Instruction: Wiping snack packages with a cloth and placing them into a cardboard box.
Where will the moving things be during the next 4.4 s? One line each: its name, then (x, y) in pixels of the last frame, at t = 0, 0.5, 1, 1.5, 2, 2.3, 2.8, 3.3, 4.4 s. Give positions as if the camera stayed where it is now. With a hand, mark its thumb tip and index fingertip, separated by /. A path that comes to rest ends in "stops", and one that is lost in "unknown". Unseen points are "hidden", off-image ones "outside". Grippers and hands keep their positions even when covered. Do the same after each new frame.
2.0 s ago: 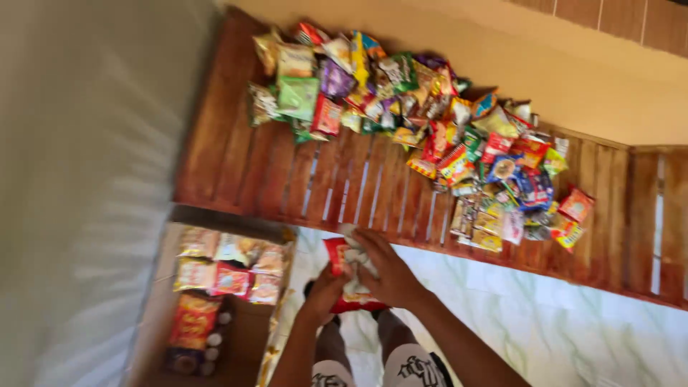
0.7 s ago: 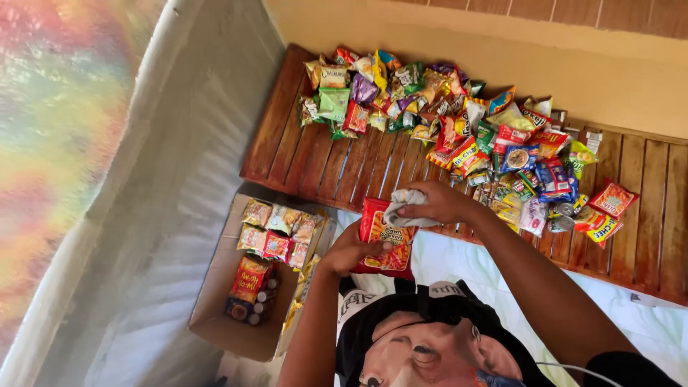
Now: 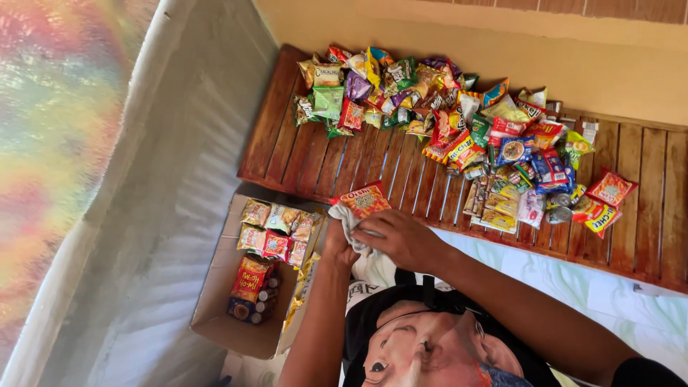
red Oishi snack packet: (363, 209) (361, 208) (365, 215) (384, 233) (363, 217) (361, 216) (381, 242) (371, 233) (344, 215)
white wiping cloth: (350, 226) (379, 229) (372, 199) (398, 194) (382, 199) (387, 189) (350, 214) (370, 167) (347, 233)
left hand: (342, 199)/(363, 201) (335, 200)/(361, 194) (348, 201)/(362, 190) (365, 222)/(373, 209) (356, 214)/(359, 202) (355, 214)/(355, 198) (380, 237)/(374, 213) (377, 241)/(368, 210) (325, 216)/(345, 210)
right hand: (375, 261)/(354, 234) (383, 249)/(381, 234) (372, 212)/(364, 185) (386, 197)/(384, 189) (377, 209)/(375, 188) (376, 194)/(374, 191) (354, 224)/(348, 185) (370, 177)/(378, 161) (363, 260)/(348, 250)

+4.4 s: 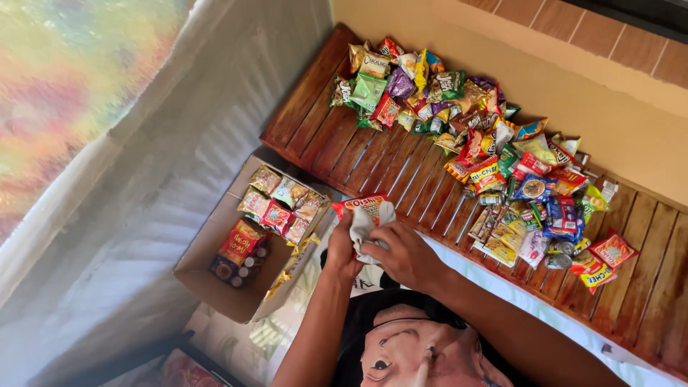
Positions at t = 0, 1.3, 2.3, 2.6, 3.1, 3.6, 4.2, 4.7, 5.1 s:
red Oishi snack packet: (363, 213) (339, 224) (366, 245) (371, 247) (376, 236) (363, 241) (347, 234) (357, 225) (338, 204)
white wiping cloth: (369, 230) (377, 184) (331, 226) (343, 221) (354, 197) (349, 210) (369, 185) (372, 177) (334, 222)
left hand: (344, 210)/(365, 209) (341, 222)/(338, 206) (375, 252)/(371, 231) (379, 255)/(376, 236) (383, 254)/(380, 227) (367, 251)/(363, 225) (348, 242)/(348, 220) (356, 230)/(358, 212) (330, 202)/(347, 199)
right hand: (378, 260)/(367, 246) (383, 196)/(381, 182) (339, 221)/(325, 204) (343, 226)/(338, 206) (353, 187)/(358, 187) (346, 211)/(356, 199) (367, 173)/(364, 153) (371, 170)/(369, 180) (347, 252)/(329, 222)

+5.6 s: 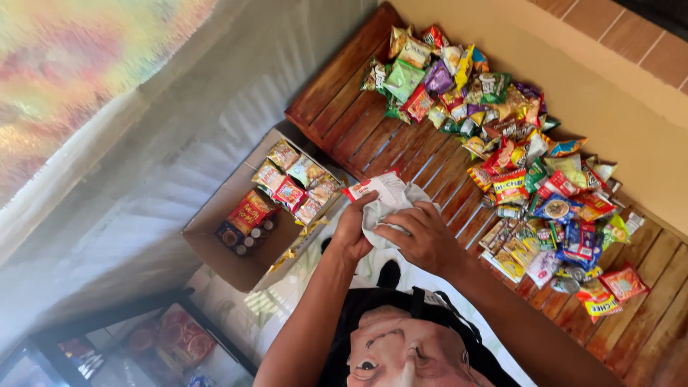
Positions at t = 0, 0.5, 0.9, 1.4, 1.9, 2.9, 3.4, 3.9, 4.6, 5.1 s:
red Oishi snack packet: (380, 197) (382, 203) (392, 200) (387, 205) (380, 201) (380, 204) (392, 223) (401, 237) (396, 234) (401, 251)
white wiping cloth: (387, 218) (398, 231) (417, 197) (423, 220) (413, 238) (390, 214) (425, 182) (412, 196) (421, 187) (431, 224)
left hand: (375, 192)/(394, 191) (379, 196)/(391, 192) (398, 200)/(396, 186) (383, 192)/(393, 192) (366, 183)/(380, 182) (363, 189)/(383, 191) (371, 193)/(390, 197) (390, 207)/(400, 206) (369, 202)/(408, 212) (365, 201)/(392, 213)
right hand: (394, 239)/(378, 228) (400, 243)/(399, 225) (411, 204)/(416, 185) (419, 204)/(408, 206) (402, 230)/(401, 224) (403, 238)/(393, 214) (432, 203)/(433, 178) (413, 220)/(409, 195) (431, 221)/(428, 184) (414, 229)/(419, 215)

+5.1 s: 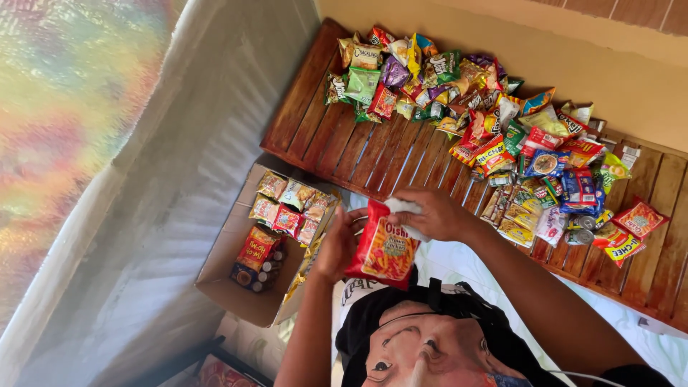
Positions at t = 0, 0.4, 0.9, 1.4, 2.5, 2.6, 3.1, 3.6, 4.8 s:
red Oishi snack packet: (386, 245) (392, 245) (401, 249) (361, 212) (384, 226) (385, 228) (378, 228) (371, 214) (316, 233)
white wiping cloth: (405, 213) (408, 186) (399, 198) (376, 222) (393, 198) (397, 197) (406, 209) (412, 196) (408, 189)
left hand: (339, 208)/(371, 211) (398, 237)/(385, 220) (407, 249)/(395, 231) (356, 209)/(369, 210) (370, 216)/(377, 211) (371, 218)/(378, 210) (381, 230)/(379, 227) (373, 215)/(372, 218) (316, 247)/(311, 238)
right hand: (390, 222)/(393, 207) (405, 179)/(412, 175) (400, 200)/(404, 190) (386, 255)/(363, 244) (379, 198)/(379, 186) (382, 195)/(386, 188) (397, 196)/(399, 198) (398, 189)/(404, 183) (328, 231)/(329, 221)

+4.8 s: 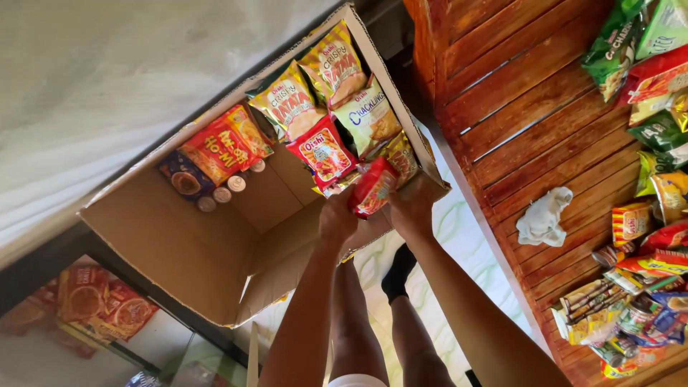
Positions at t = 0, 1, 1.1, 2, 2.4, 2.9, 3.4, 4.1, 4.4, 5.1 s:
red Oishi snack packet: (373, 187) (416, 172) stops
white wiping cloth: (544, 217) (544, 217) (544, 217) (544, 217) (544, 217) (544, 217) (544, 217) (549, 292) outside outside
red and yellow Ri-Chee snack packet: (656, 264) (656, 264) (656, 264) (660, 229) (614, 261) (518, 261) (486, 246) (486, 295) (549, 323) outside
left hand: (350, 204)/(351, 182) (382, 200)/(379, 178) (378, 204)/(375, 189) (667, 242)/(662, 220) (644, 260)/(632, 248) (551, 238)/(548, 233) (535, 234)/(530, 240) (522, 274)/(529, 284) (626, 386)/(613, 368) outside
right hand: (392, 193)/(408, 180) (446, 225)/(450, 212) (456, 237)/(458, 226) outside (668, 300)/outside (567, 301)/(555, 283) (525, 274)/(511, 263) (585, 312)/(587, 287) outside outside

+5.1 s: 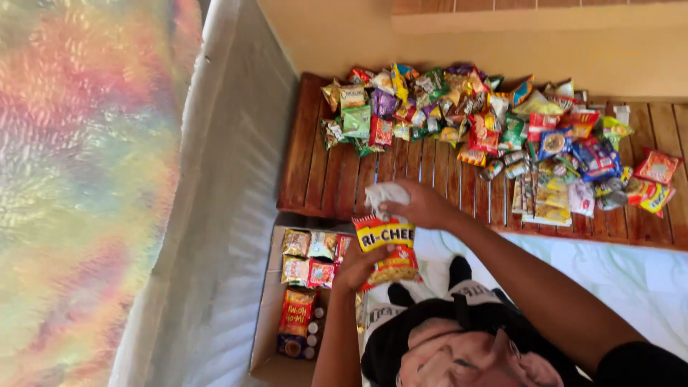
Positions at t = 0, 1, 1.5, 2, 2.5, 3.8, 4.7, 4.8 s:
white wiping cloth: (386, 200) (406, 185) (406, 220) (416, 234) (446, 172) (435, 200) (412, 207) (413, 187)
red and yellow Ri-Chee snack packet: (387, 250) (399, 236) (376, 218) (395, 207) (412, 205) (373, 217) (419, 248) (416, 245)
left hand: (392, 248)/(392, 233) (389, 217)/(393, 211) (359, 206)/(391, 198) (358, 194)/(394, 187) (370, 206)/(382, 200) (343, 213)/(352, 204) (438, 240)/(418, 215) (431, 237)/(412, 216)
right hand: (382, 214)/(387, 200) (401, 204)/(403, 183) (404, 252)/(393, 205) (432, 237)/(408, 226) (435, 181)/(431, 163) (432, 215)/(442, 181) (399, 203)/(391, 188) (407, 185)/(404, 167)

